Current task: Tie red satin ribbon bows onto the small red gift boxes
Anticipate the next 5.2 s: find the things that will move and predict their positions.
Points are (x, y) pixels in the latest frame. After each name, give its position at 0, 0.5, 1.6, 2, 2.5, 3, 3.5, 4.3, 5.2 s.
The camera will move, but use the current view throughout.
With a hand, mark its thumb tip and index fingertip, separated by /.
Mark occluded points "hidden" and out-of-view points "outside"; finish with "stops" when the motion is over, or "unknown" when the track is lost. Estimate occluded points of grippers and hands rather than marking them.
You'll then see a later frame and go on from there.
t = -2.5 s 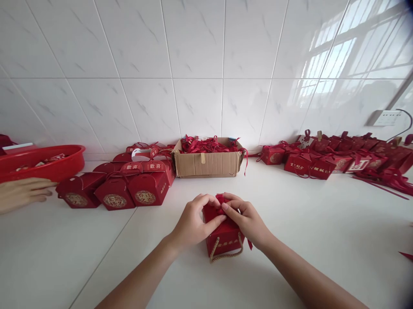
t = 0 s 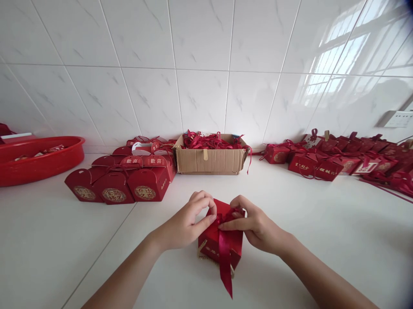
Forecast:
red satin ribbon: (223, 232) (223, 232) (224, 227) (223, 223) (228, 221) stops
left hand: (215, 215)/(214, 222) (220, 211)/(221, 221) (226, 209)/(206, 215) (228, 212)/(213, 222) (230, 215)/(222, 220) (230, 211)/(208, 221) (229, 212)/(209, 221) (229, 216)/(206, 220) (201, 192)/(212, 199)
right hand: (236, 220)/(217, 232) (236, 222)/(216, 232) (237, 216)/(223, 229) (240, 211)/(241, 213) (240, 203)/(250, 206) (241, 203)/(251, 207) (242, 200)/(256, 202) (245, 203)/(260, 205) (249, 257)/(227, 193)

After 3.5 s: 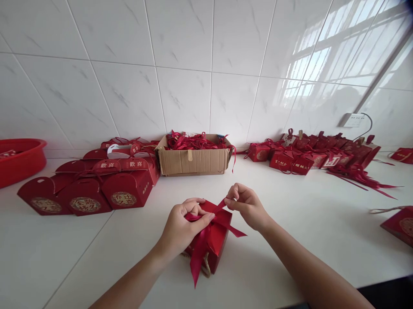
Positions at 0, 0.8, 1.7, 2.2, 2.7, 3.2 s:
small red gift box with rope handles: (208, 239) (208, 239) (210, 239) (263, 159) stops
red satin ribbon: (210, 221) (209, 222) (212, 222) (263, 148) stops
left hand: (213, 213)/(192, 225) (212, 217)/(189, 224) (184, 195)/(196, 202) (183, 193)/(189, 196) (157, 185)/(135, 172) (146, 184)/(125, 177)
right hand: (225, 200)/(238, 201) (228, 203)/(242, 203) (233, 256)/(212, 194) (261, 186)/(277, 177) (257, 191)/(255, 186) (256, 191)/(254, 186)

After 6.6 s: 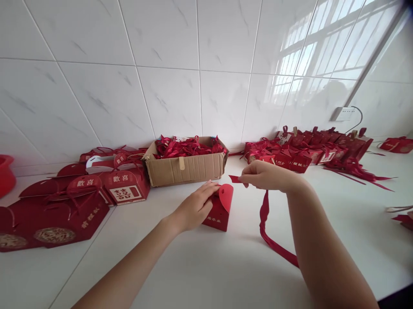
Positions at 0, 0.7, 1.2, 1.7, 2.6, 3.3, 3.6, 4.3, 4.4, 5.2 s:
small red gift box with gold emblem: (216, 208) (214, 219) (213, 221) (213, 217) (214, 217) (211, 218) (212, 218) (215, 216) stops
red satin ribbon: (265, 215) (249, 220) (243, 219) (234, 207) (236, 195) (234, 218) (234, 219) (235, 214) (235, 215) (233, 212)
left hand: (209, 200)/(223, 189) (215, 206)/(227, 201) (217, 196)/(219, 201) (199, 176)/(201, 178) (201, 194)/(201, 192) (195, 191)/(196, 184) (196, 191)/(197, 185) (203, 192)/(203, 195) (203, 191)/(201, 199) (192, 199)/(188, 203)
right hand: (239, 180)/(249, 189) (233, 199)/(242, 203) (229, 201)/(239, 206) (216, 185)/(213, 190) (286, 136)/(296, 153) (215, 192)/(227, 189) (213, 191)/(224, 189) (209, 188)/(220, 192) (210, 188)/(221, 191) (212, 195)/(211, 198)

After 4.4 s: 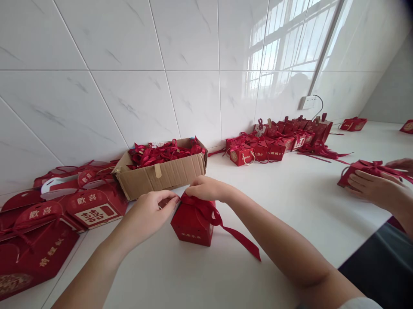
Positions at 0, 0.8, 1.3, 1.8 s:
red satin ribbon: (215, 216) (215, 213) (212, 210) (207, 203)
left hand: (180, 198)/(180, 206) (172, 207)/(169, 213) (162, 193)/(161, 197) (182, 212)/(175, 220)
right hand: (187, 194)/(199, 195) (191, 200)/(191, 204) (207, 198)/(212, 195) (209, 216)/(203, 199)

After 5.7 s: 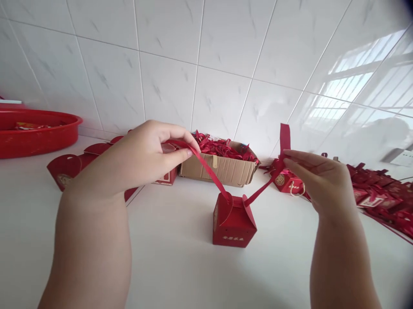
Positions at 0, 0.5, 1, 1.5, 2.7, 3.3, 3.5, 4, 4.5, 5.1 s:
small red gift box with gold emblem: (233, 222) (228, 223) (231, 241) (228, 247) stops
red satin ribbon: (223, 191) (224, 192) (230, 206) (231, 210) (273, 177) (259, 182) (249, 193) (254, 186) (229, 226) (231, 230)
left hand: (192, 152)/(194, 150) (222, 132)/(224, 137) (225, 132)/(225, 132) unknown
right hand: (285, 161)/(286, 153) (292, 160)/(298, 148) (312, 160)/(329, 149) (316, 159)/(329, 146) (324, 184)/(286, 156) (298, 185)/(286, 194) (277, 206)/(263, 207) (315, 189)/(295, 185) (308, 236)/(299, 225) (252, 239)/(255, 237)

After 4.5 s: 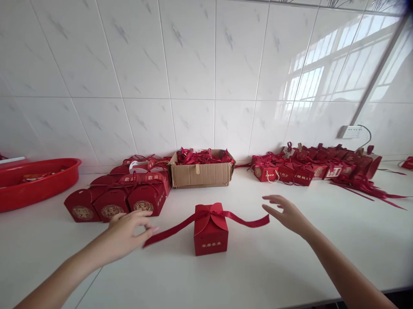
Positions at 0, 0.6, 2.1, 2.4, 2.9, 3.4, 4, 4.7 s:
small red gift box with gold emblem: (210, 230) (211, 227) (221, 228) (222, 228) (223, 229) (221, 230) (222, 230) (219, 234)
red satin ribbon: (210, 213) (211, 215) (225, 212) (225, 207) (223, 208) (217, 215) (220, 212) (215, 217)
left hand: (155, 229)/(144, 234) (202, 216)/(195, 211) (209, 217)/(197, 218) (221, 202)/(216, 199) (223, 196)/(220, 197) (210, 216)/(204, 229) (208, 217)/(199, 227) (207, 215)/(204, 227)
right hand: (262, 205)/(261, 201) (221, 214)/(227, 215) (233, 208)/(229, 211) (231, 206)/(222, 206) (223, 207)/(223, 213) (224, 211)/(220, 214) (227, 207)/(225, 215) (220, 210)/(220, 218)

